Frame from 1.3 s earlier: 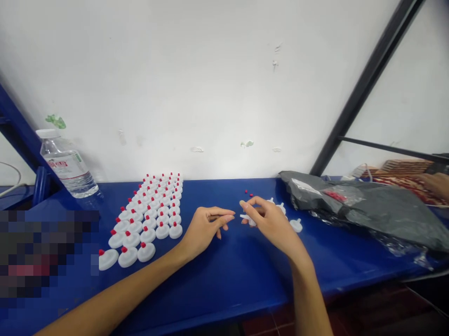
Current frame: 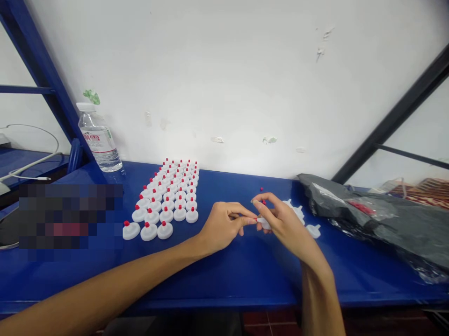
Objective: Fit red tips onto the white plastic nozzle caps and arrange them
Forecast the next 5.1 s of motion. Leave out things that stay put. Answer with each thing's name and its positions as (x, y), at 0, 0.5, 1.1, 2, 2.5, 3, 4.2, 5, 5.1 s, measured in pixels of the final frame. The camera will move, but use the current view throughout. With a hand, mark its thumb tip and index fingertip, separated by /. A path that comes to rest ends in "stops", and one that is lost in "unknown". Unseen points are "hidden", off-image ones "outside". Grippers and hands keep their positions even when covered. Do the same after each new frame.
white plastic nozzle cap: (264, 223) (259, 221) (213, 245) (177, 226) stops
small red tip: (255, 220) (251, 216) (221, 217) (177, 219) stops
white plastic nozzle cap: (313, 231) (313, 231) (313, 231) (313, 229) (313, 229) (285, 213) (250, 223) (249, 216) (248, 215)
left hand: (256, 221)/(259, 222) (253, 221)/(257, 218) (210, 235)/(209, 243) (254, 234)/(250, 236) (265, 202)/(264, 204) (254, 212)/(256, 212) (242, 222)/(251, 225) (237, 211)/(244, 214) (236, 210)/(243, 214)
right hand: (254, 203)/(253, 205) (253, 201)/(247, 211) (265, 194)/(262, 196) (307, 201)/(303, 203) (311, 222)/(309, 220) (282, 204)/(284, 211) (241, 230)/(244, 214) (245, 223)/(245, 198) (244, 222)/(244, 197)

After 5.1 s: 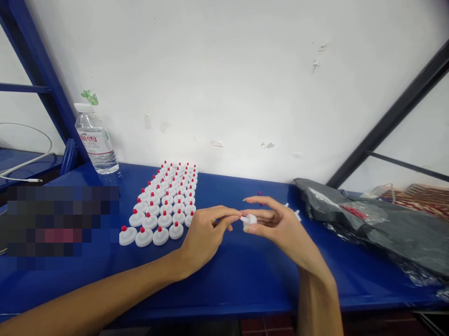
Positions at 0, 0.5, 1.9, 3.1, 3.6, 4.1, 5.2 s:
white plastic nozzle cap: (250, 220) (247, 218) (236, 222) (241, 216) (239, 222) (243, 214) (247, 214)
small red tip: (241, 217) (242, 212) hidden (239, 208) (234, 213) hidden hidden
left hand: (237, 215)/(244, 219) (234, 213)/(242, 215) (242, 212)/(246, 226) (232, 208)/(234, 214) (239, 208)/(235, 219) (237, 207)/(235, 216) (240, 213)/(239, 222)
right hand: (245, 228)/(245, 202) (240, 225)/(241, 203) (235, 228)/(232, 205) (238, 220)/(236, 209) (235, 226)/(233, 204) (239, 218)/(238, 202) (243, 222)/(244, 207)

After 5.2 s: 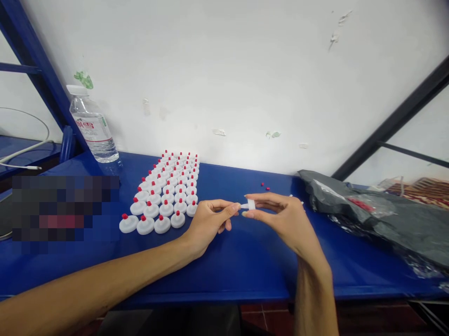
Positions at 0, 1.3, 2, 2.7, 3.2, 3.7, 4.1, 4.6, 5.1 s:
white plastic nozzle cap: (250, 204) (231, 224) (206, 225) (199, 227) (195, 224) (191, 223) stops
small red tip: hidden (234, 219) (208, 218) (200, 220) (197, 216) (192, 215) stops
left hand: (243, 203)/(241, 212) (258, 271)/(240, 279) (249, 293)/(237, 295) (250, 296)/(240, 300) (252, 299)/(241, 302) (251, 297)/(242, 300) (253, 283)/(242, 289) (275, 230)/(278, 224) (286, 225)/(290, 226)
right hand: (245, 212)/(246, 198) (236, 229)/(227, 221) (233, 230)/(212, 233) (226, 229)/(206, 232) (224, 230)/(203, 229) (226, 238)/(203, 226) (235, 219)/(219, 207) (302, 214)/(302, 212) (293, 215)/(291, 216)

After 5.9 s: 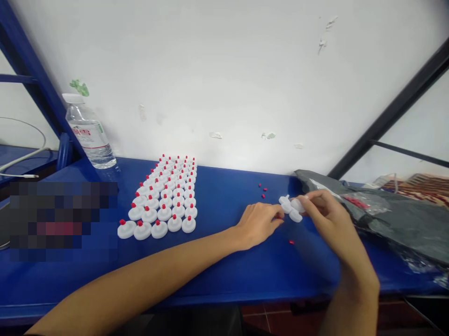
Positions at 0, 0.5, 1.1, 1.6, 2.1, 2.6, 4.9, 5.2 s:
white plastic nozzle cap: (297, 203) (266, 217) (261, 215) (261, 204) (257, 207) (256, 208) (115, 247) (115, 247)
small red tip: hidden (254, 209) (253, 210) (250, 206) (247, 206) (246, 208) (109, 241) (109, 241)
left hand: (284, 221)/(284, 219) (256, 209)/(254, 211) (255, 207)/(253, 209) (253, 203)/(255, 205) (250, 201)/(250, 204) (249, 204)/(249, 206) (270, 241)/(266, 244) (265, 207)/(265, 198)
right hand: (299, 198)/(303, 201) (263, 198)/(260, 205) (253, 202)/(256, 201) (251, 209)/(258, 199) (256, 214)/(254, 200) (254, 214)/(254, 204) (320, 219)/(326, 226) (316, 230)/(323, 237)

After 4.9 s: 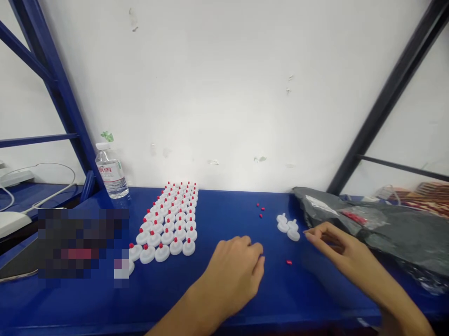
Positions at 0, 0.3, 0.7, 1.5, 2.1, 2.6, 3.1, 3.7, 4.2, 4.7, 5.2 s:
white plastic nozzle cap: (294, 235) (294, 235) (294, 235) (287, 229) (258, 231) (262, 232) (262, 231) (262, 230) (261, 226) stops
small red tip: (261, 216) hidden hidden hidden (249, 238) (249, 235) (250, 233) (253, 230) (251, 225) stops
left hand: (261, 258)/(260, 262) (261, 226)/(261, 217) (261, 218)/(260, 220) (253, 247)/(258, 244) (253, 241)/(258, 239) (253, 241)/(258, 238) (251, 236)/(257, 232) (255, 232)/(258, 230) (255, 225)/(257, 225) stops
right hand: (308, 235)/(317, 242) (309, 246)/(318, 253) (308, 248)/(317, 254) (288, 228)/(291, 228) (258, 225)/(265, 230) (260, 228)/(265, 232) (258, 227)/(258, 229) (256, 235)/(260, 226) (260, 234)/(260, 220) stops

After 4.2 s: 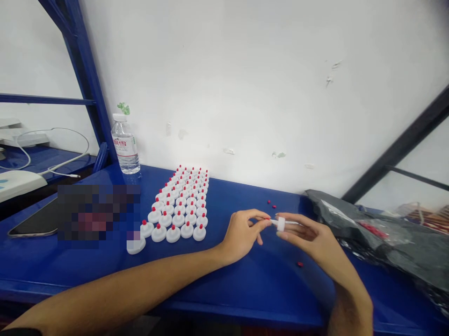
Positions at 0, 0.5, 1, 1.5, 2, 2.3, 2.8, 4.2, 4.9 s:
white plastic nozzle cap: (280, 224) (283, 223) (281, 223) (278, 224) (293, 246) (224, 254) (143, 262) (149, 245) (149, 245)
small red tip: (270, 221) (271, 222) (270, 222) (270, 222) (286, 233) (220, 244) (140, 252) (147, 236) (147, 236)
white plastic nozzle cap: hidden hidden hidden hidden hidden hidden hidden (306, 227) (327, 237)
left hand: (273, 222)/(274, 222) (270, 221)/(276, 223) (269, 222)/(275, 225) (272, 219)/(270, 220) (286, 244)/(288, 239) (220, 250)/(219, 253) (143, 254)/(140, 260) (303, 264)/(303, 264) (313, 280)/(317, 262)
right hand: (280, 233)/(277, 217) (284, 230)/(279, 215) (281, 231)/(278, 216) (279, 232)/(276, 216) (292, 219)/(283, 213) (290, 220)/(282, 214) (287, 222)/(282, 218) (312, 231)/(307, 220) (325, 225)/(330, 233)

